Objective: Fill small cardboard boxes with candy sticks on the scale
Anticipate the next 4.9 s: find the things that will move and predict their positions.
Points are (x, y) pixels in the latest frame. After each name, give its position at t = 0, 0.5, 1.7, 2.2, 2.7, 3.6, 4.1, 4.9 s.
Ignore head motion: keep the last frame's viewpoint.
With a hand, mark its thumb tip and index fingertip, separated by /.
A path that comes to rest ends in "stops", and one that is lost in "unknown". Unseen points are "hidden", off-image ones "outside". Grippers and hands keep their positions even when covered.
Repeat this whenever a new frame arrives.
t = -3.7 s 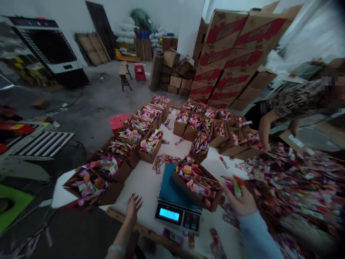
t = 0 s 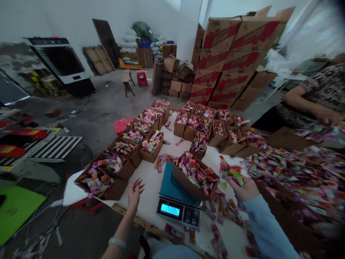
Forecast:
bunch of wrapped candy sticks: (232, 176) (251, 196) (189, 165) (208, 172) (237, 182) (214, 170) (206, 170) (233, 176)
left hand: (140, 182)/(139, 180) (151, 178)/(150, 175) (143, 184)/(142, 182) (143, 184)/(143, 182) (145, 183)/(144, 181) (151, 176)/(150, 172) (198, 163)/(195, 156) (165, 169)/(165, 169)
right hand: (228, 177)/(229, 180) (247, 198)/(248, 202) (191, 167)/(190, 164) unknown

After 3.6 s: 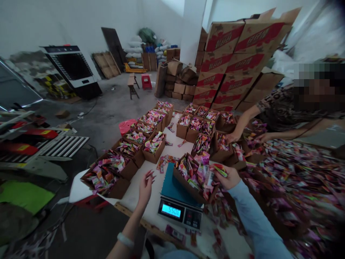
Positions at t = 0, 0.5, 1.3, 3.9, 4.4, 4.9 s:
bunch of wrapped candy sticks: (215, 171) (207, 170) (235, 178) hidden hidden (159, 206)
left hand: (153, 175)/(152, 172) (198, 164)/(196, 157) (166, 168)/(167, 168) (131, 187)/(137, 184) unknown
right hand: (213, 171)/(209, 168) (206, 169)/(203, 167) (222, 175)/(228, 181) unknown

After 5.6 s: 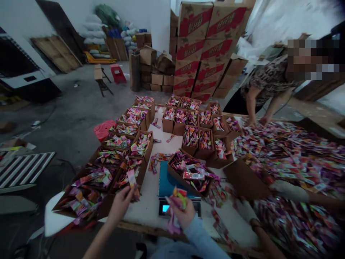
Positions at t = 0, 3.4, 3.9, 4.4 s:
small cardboard box of candy sticks: (190, 173) hidden (117, 215) (133, 179)

